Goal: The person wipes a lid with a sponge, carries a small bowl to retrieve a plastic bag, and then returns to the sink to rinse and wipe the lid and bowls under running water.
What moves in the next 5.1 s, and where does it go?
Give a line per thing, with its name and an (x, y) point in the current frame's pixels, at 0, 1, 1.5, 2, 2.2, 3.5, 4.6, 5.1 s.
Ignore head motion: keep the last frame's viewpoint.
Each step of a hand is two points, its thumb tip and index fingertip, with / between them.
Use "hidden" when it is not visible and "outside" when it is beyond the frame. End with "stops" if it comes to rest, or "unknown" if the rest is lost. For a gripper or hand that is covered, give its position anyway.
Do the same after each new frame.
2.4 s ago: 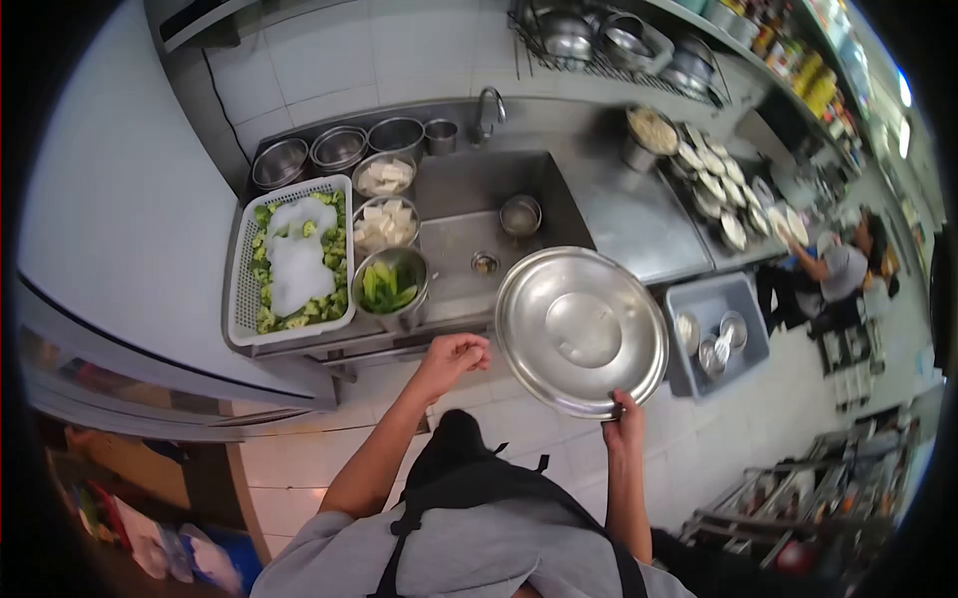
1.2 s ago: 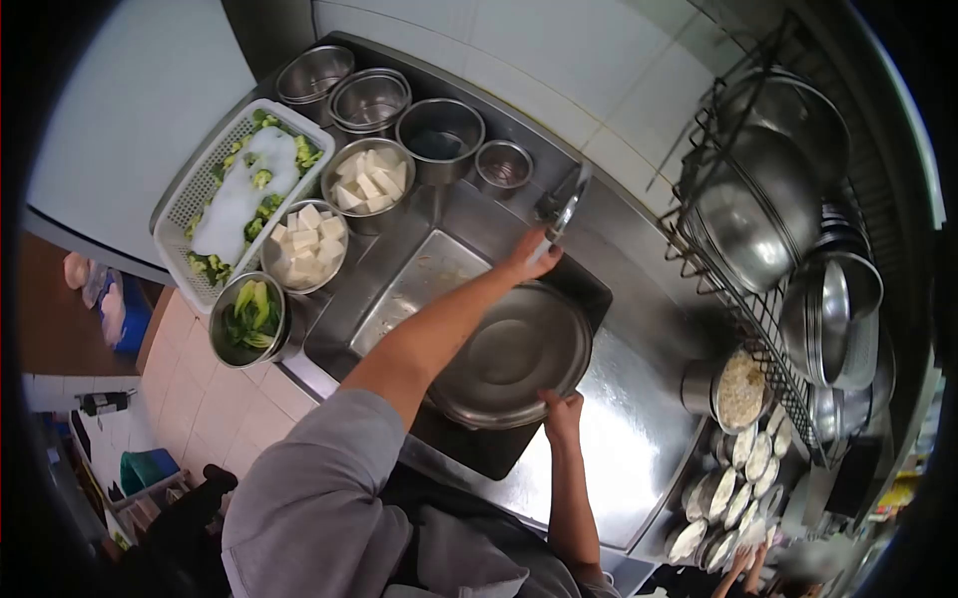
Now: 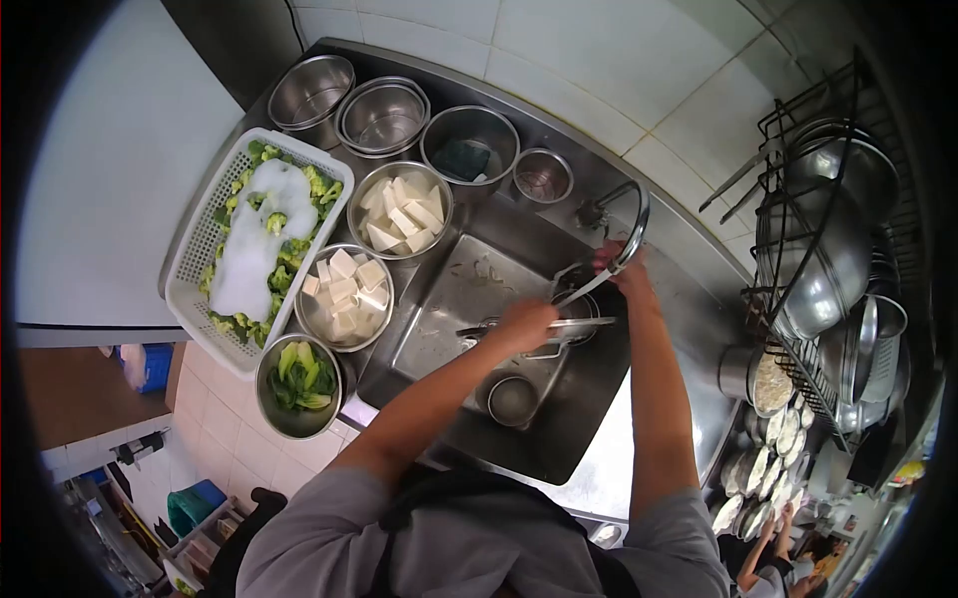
round steel pot lid: (539, 326) (497, 338) (552, 351) (599, 325) (601, 321) (602, 307) (620, 313) (616, 312)
blue and green sponge: (461, 158) (451, 153) (560, 321) (650, 302) (610, 259) (667, 310) (604, 272) (640, 335)
left hand: (557, 332)/(546, 324) (455, 370)/(448, 366) (491, 329)/(494, 335) (554, 306)/(554, 311) (556, 297)/(554, 305) (563, 283)/(558, 288) (563, 289)/(559, 298) (544, 295)/(558, 315)
right hand: (607, 241)/(603, 244) (457, 161)/(462, 140) (554, 326)/(560, 288) (651, 305)/(662, 293) (610, 266)/(610, 254) (661, 313)/(664, 303) (586, 273)/(595, 253) (652, 332)/(650, 340)

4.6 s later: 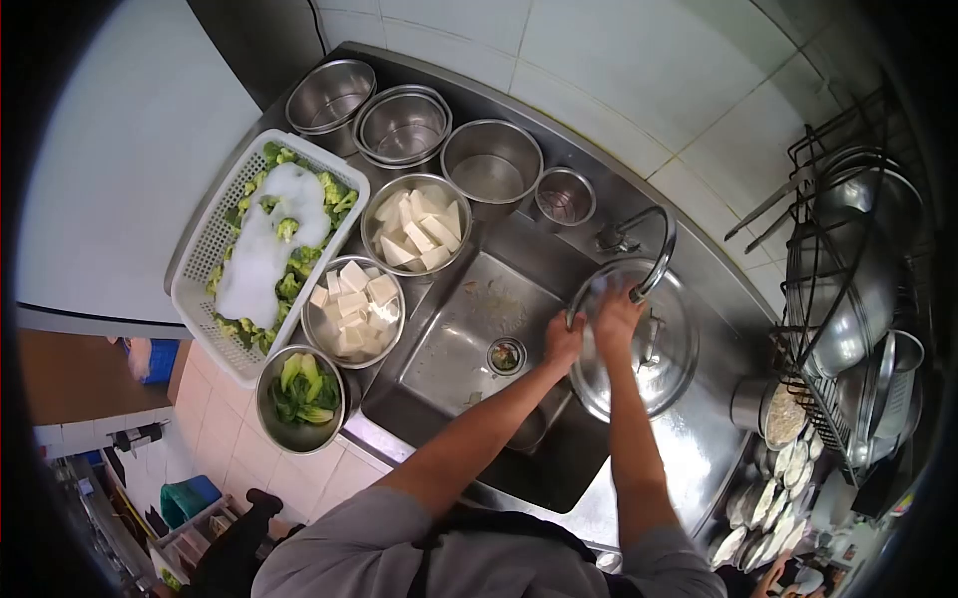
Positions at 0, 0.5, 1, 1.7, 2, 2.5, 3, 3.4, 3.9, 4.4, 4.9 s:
round steel pot lid: (636, 341) (631, 339) (651, 346) (667, 346) stops
blue and green sponge: (623, 299) (656, 366) (665, 349) (573, 478) (534, 502) (512, 510) (517, 347) (480, 175) (480, 175) (490, 189) (256, 448)
small deep steel bowl: (491, 164) (491, 164) (491, 164) (491, 164) (491, 164) (491, 164) (491, 164) (491, 164) (494, 154) (507, 168) (291, 435)
left hand: (580, 315)/(575, 323) (560, 320)/(573, 341) (588, 386)/(584, 387) (431, 497)/(428, 483) (362, 524)/(359, 511) (315, 561)/(310, 558) (307, 529)/(308, 524) (318, 520)/(319, 516) (326, 507)/(326, 502) (317, 516)/(318, 511) (304, 564)/(309, 563)
right hand: (604, 299)/(614, 279) (669, 363)/(667, 371) (658, 351)/(687, 337) (572, 472)/(592, 451) (533, 496)/(558, 479) (514, 503)/(535, 487) (505, 352)/(531, 330) (527, 180)/(528, 195) (529, 174)/(529, 180) (571, 186)/(582, 197) (319, 478)/(347, 504)

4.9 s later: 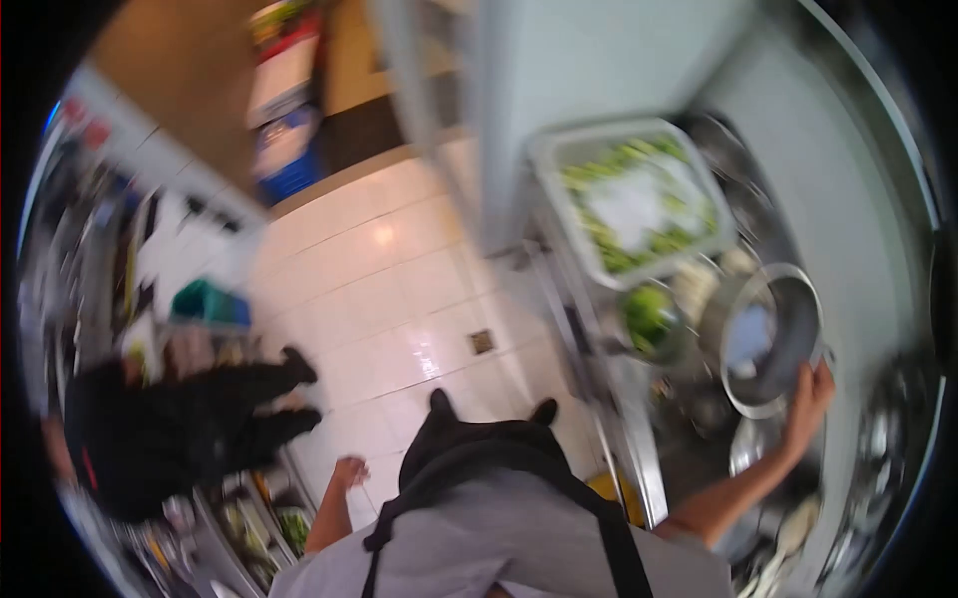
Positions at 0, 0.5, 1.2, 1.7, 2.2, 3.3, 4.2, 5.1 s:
blue and green sponge: (748, 333) (439, 251) (178, 183) (154, 206) (129, 217) (136, 172) (167, 146) (195, 157)
small deep steel bowl: (763, 339) (419, 235) (179, 172) (151, 201) (127, 215) (134, 167) (165, 142) (194, 154)
left hand: (360, 461)/(364, 463) (262, 350)/(266, 349) (174, 296)/(177, 298) (142, 267)/(140, 270) (125, 285)/(127, 292) (108, 215)/(109, 216) (128, 148)/(131, 147) (183, 114)/(185, 108)
right hand: (804, 362)/(803, 380) (491, 220)/(505, 225) (175, 151)/(178, 153) (147, 181)/(153, 179) (125, 199)/(129, 196) (137, 161)/(138, 162) (164, 145)/(166, 146) (193, 155)/(196, 156)

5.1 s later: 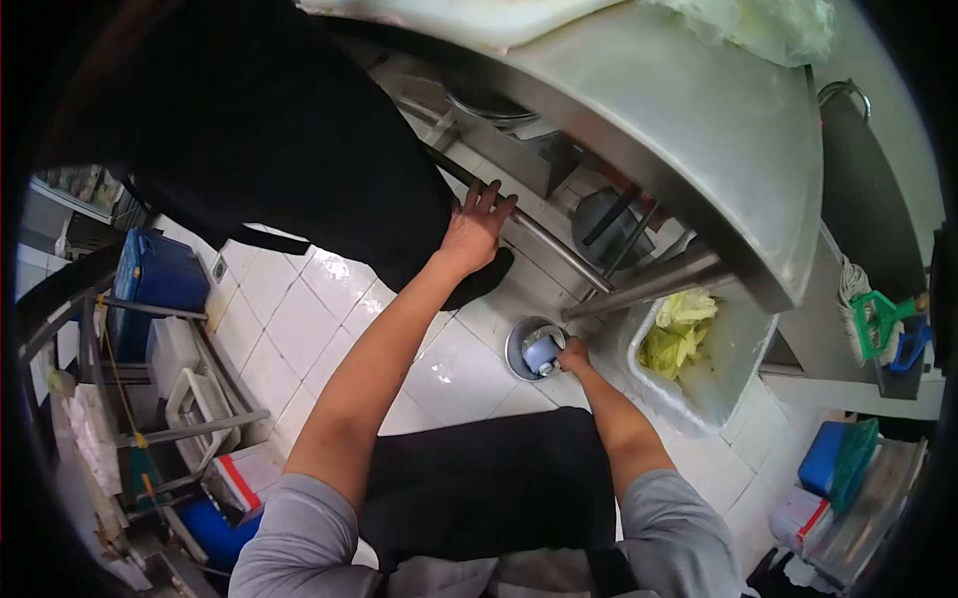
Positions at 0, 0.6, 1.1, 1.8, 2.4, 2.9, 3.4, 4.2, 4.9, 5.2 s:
blue and green sponge: (540, 353) (526, 330) stops
small deep steel bowl: (536, 348) (529, 327) stops
clear plastic bag of white powder: hidden (524, 133) (547, 124) (556, 134) (585, 133) (514, 222) (530, 356) (539, 374) (545, 367) (554, 365)
left hand: (490, 234)/(507, 198) (498, 204)/(504, 196) (498, 194)/(498, 192) (493, 192)/(496, 192) (498, 196)/(498, 193) (472, 246)/(484, 207) (515, 334)/(534, 327) (538, 362)/(550, 366) stops
right hand: (560, 353)/(567, 349) (501, 156)/(498, 160) (521, 140)/(521, 137) (561, 131)/(571, 131) (607, 101)/(618, 100) (547, 174)/(545, 180) (547, 348)/(550, 356) (551, 355)/(553, 360) (555, 337)/(555, 338) (557, 335)/(559, 337)

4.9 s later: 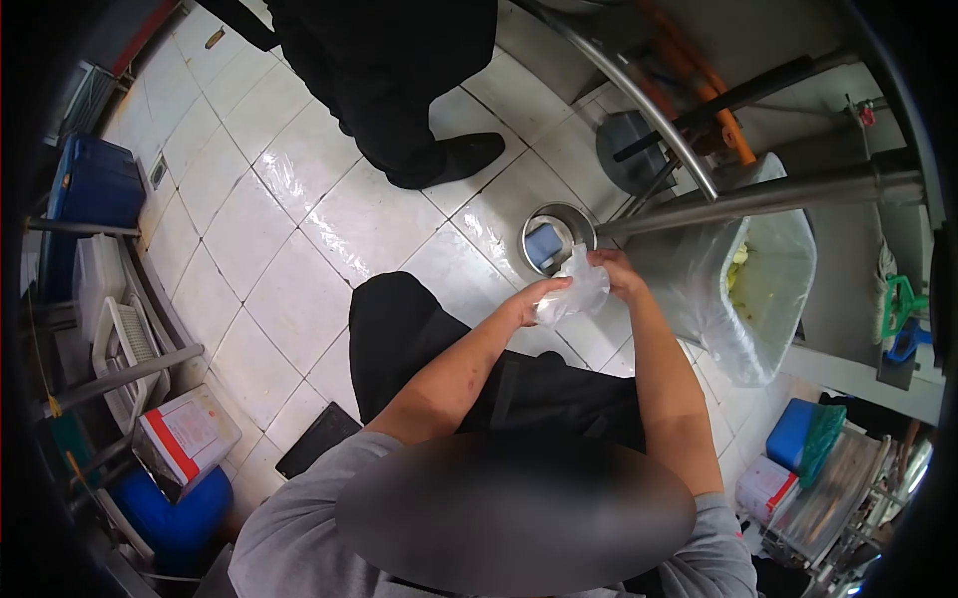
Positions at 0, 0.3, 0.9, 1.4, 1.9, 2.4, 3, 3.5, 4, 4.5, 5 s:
blue and green sponge: (543, 244) (543, 244) (543, 244) (543, 244) (543, 244) (543, 244) (543, 244) (543, 244) (543, 244) (541, 252) (753, 447)
small deep steel bowl: (557, 239) (557, 239) (557, 239) (557, 239) (557, 239) (557, 239) (557, 239) (557, 239) (557, 239) (536, 254) (713, 458)
clear plastic bag of white powder: (576, 290) (583, 289) (585, 286) (585, 287) (572, 258) (598, 209) (626, 141) (642, 52) (636, 14) (636, 14) hidden
left hand: (570, 279)/(581, 288) (576, 276)/(585, 285) (571, 274)/(577, 278) (573, 269)/(575, 277) (564, 265)/(559, 252) (593, 202)/(598, 199) (637, 123)/(638, 117) (658, 67)/(655, 61) (654, 56)/(647, 55) (662, 64)/(656, 51) (677, 317)/(664, 303)
right hand: (588, 255)/(584, 256) (583, 254)/(583, 257) (582, 255)/(583, 256) (588, 255)/(593, 258) (596, 238)/(592, 244) (610, 190)/(608, 198) (645, 99)/(652, 101) (665, 28)/(671, 24) (680, 128)/(668, 131) (554, 273)/(557, 275) (744, 479)/(741, 478)

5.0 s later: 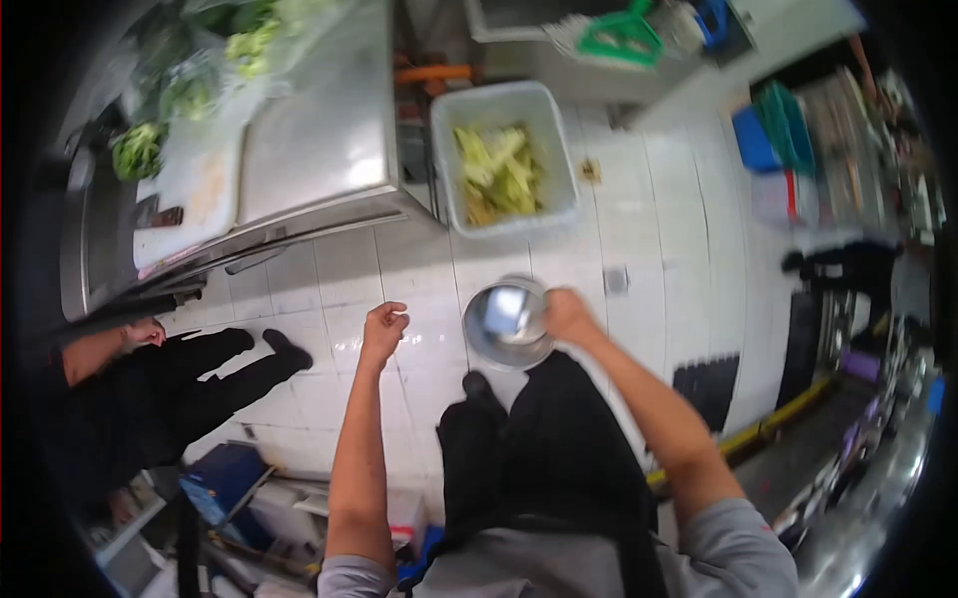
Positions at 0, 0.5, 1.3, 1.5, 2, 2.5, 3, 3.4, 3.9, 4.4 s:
blue and green sponge: (504, 311) (744, 338) (849, 225) (847, 169) (828, 67) (804, 29) outside outside hidden hidden
small deep steel bowl: (509, 323) (744, 348) (851, 235) (848, 171) (827, 68) (805, 30) outside outside hidden hidden
left hand: (406, 317)/(405, 312) (410, 444)/(407, 441) (786, 124)/(780, 122) (843, 106)/(838, 105) (841, 39)/(833, 30) outside outside unknown
right hand: (546, 314)/(550, 311) (773, 363)/(769, 366) (868, 256)/(862, 264) (864, 191)/(860, 198) (840, 80)/(839, 83) (818, 38)/(819, 43) outside outside/(806, 0) unknown

